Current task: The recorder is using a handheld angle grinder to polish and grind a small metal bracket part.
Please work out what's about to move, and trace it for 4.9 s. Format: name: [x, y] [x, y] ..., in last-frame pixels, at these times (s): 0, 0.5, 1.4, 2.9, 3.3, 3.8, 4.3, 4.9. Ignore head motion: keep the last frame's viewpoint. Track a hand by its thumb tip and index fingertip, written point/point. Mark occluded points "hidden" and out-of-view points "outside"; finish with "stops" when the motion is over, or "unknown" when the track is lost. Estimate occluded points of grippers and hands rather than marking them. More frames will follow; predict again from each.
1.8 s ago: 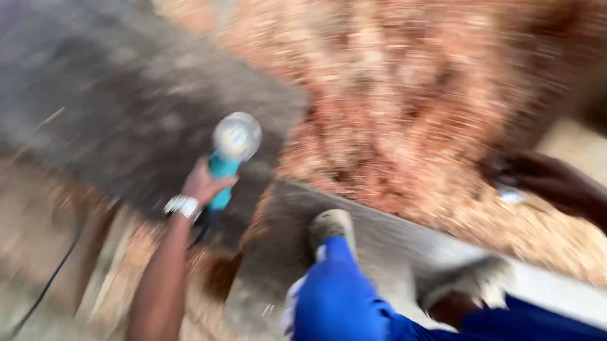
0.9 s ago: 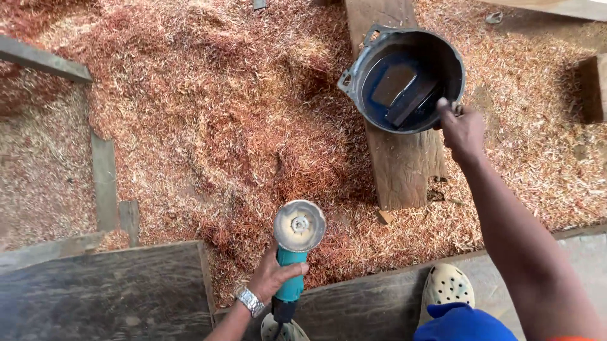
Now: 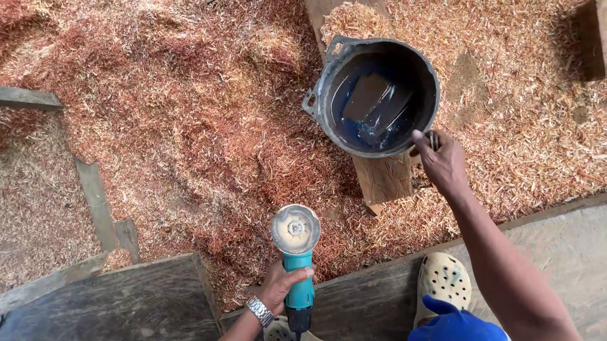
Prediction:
dark plastic bucket: [377, 97] [361, 110] stops
dark rectangular sharpening stone: [390, 112] [390, 112] [364, 131] [378, 182] [368, 187] [366, 199] stops
slotted metal bracket: [432, 140] [446, 178] hidden [370, 212] [367, 212] [390, 195] [361, 205] [326, 218]
right hand: [415, 137]/[422, 147] [443, 171]/[457, 162] [378, 120]/[384, 116] [398, 200]/[407, 198] [384, 200]/[395, 192] [404, 189]/[418, 179] [405, 171]/[413, 160] [397, 219]/[406, 194]

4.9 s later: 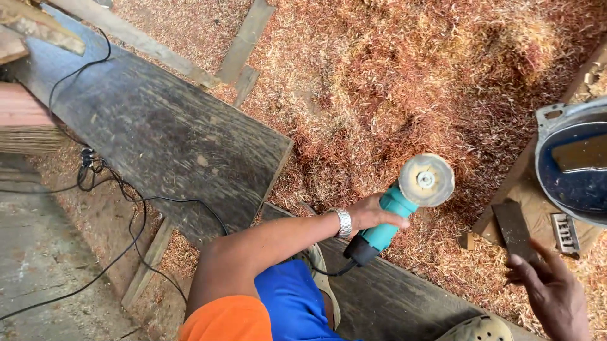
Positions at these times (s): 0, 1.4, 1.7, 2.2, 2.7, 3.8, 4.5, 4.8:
teal angle grinder: [397, 205] [351, 174] [356, 168] [363, 164] [371, 161] [388, 151] [406, 153] [403, 162]
slotted metal bracket: [565, 233] [565, 233] [565, 233] [565, 233] [565, 233] [600, 205] [585, 210] [573, 220]
second slotted metal bracket: [566, 234] [566, 234] [566, 234] [566, 234] [566, 234] outside outside outside
left hand: [405, 227]/[404, 212] [343, 166]/[358, 161] [351, 161]/[369, 158] [359, 157]/[379, 157] [370, 156]/[386, 154] [390, 155]/[402, 147] [414, 160]/[420, 149] [410, 168]/[414, 156]
right hand: [522, 256]/[548, 242] [462, 188]/[457, 180] [448, 194]/[445, 181] [426, 212]/[424, 207] [433, 217]/[434, 215] outside/[603, 192] [554, 221]/outside [539, 228]/outside

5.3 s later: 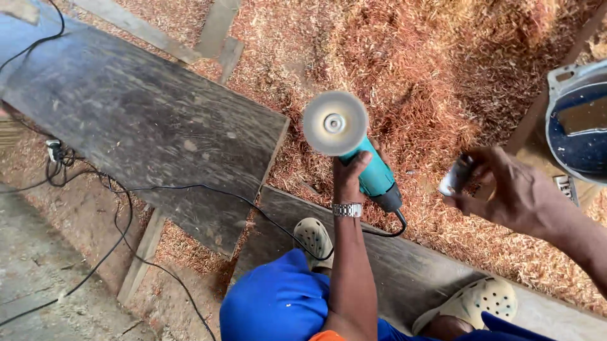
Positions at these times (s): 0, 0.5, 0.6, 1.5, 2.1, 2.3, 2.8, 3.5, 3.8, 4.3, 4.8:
teal angle grinder: [356, 152] [370, 153] stops
slotted metal bracket: [456, 176] [377, 148] [377, 148] [382, 141] [382, 139] [383, 138] [384, 136] [391, 130] [393, 128] [396, 123] [400, 119]
left hand: [367, 157]/[360, 132] [379, 158]/[364, 140] [380, 160]/[364, 140] [377, 168]/[362, 140] [381, 162]/[365, 141] [382, 162]/[366, 142] [384, 163]/[369, 142] [386, 162]/[370, 141] [386, 161]/[371, 139] [387, 161]/[372, 140] [387, 161]/[376, 142]
right hand: [445, 207]/[470, 161] [377, 177]/[396, 128] [377, 177]/[399, 129] [373, 174]/[398, 129] [374, 172]/[398, 128] [375, 171]/[399, 127] [376, 167]/[402, 123] [383, 160]/[410, 118] [386, 157]/[412, 116] [387, 153]/[417, 114] [389, 148]/[422, 109]

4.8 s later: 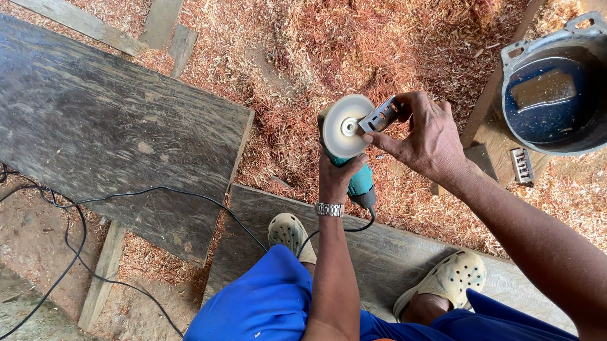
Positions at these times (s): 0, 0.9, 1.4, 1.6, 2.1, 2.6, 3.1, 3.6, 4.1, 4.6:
slotted metal bracket: [379, 116] [390, 108] [391, 108] [372, 125] [366, 130] [366, 130] [367, 128] [368, 126] [370, 124] [372, 120]
right hand: [367, 145]/[399, 105] [376, 137]/[409, 97] [377, 137]/[411, 95] [364, 155]/[392, 107] [358, 162]/[381, 111] [358, 163]/[381, 114] [361, 159]/[381, 112] [361, 155]/[383, 108] [363, 153]/[386, 109] [364, 150]/[390, 106]

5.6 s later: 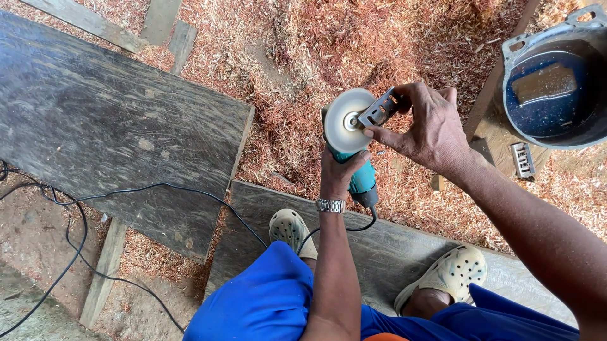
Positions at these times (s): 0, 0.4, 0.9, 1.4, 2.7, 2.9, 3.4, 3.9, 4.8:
slotted metal bracket: [378, 109] [380, 107] [384, 104] [389, 100] [439, 98] [441, 100] [436, 101] [425, 97] [544, 113]
right hand: [372, 138]/[397, 96] [372, 135]/[399, 95] [375, 132]/[402, 91] [376, 130]/[407, 89] [467, 72]/[425, 114] [464, 74]/[425, 116] [463, 76]/[427, 115] [457, 78]/[416, 97] [536, 112]/[544, 111]

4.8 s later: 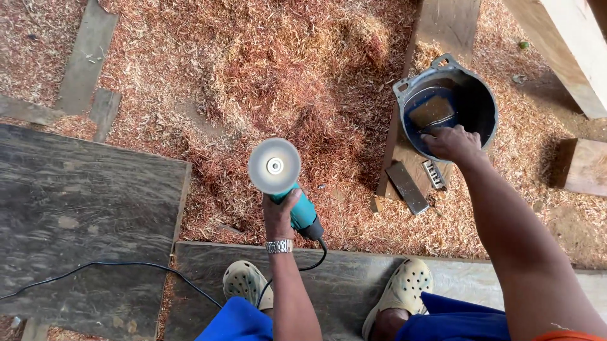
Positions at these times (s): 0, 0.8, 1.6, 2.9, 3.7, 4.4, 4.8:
slotted metal bracket: [429, 134] [431, 86] [296, 178] [289, 176] [290, 176] [291, 174] [292, 170]
right hand: [422, 135]/[429, 133] [443, 79]/[425, 95] [299, 201]/[305, 157] [292, 201]/[302, 159] [294, 201]/[303, 160] [292, 200]/[303, 158] [294, 195]/[306, 154]

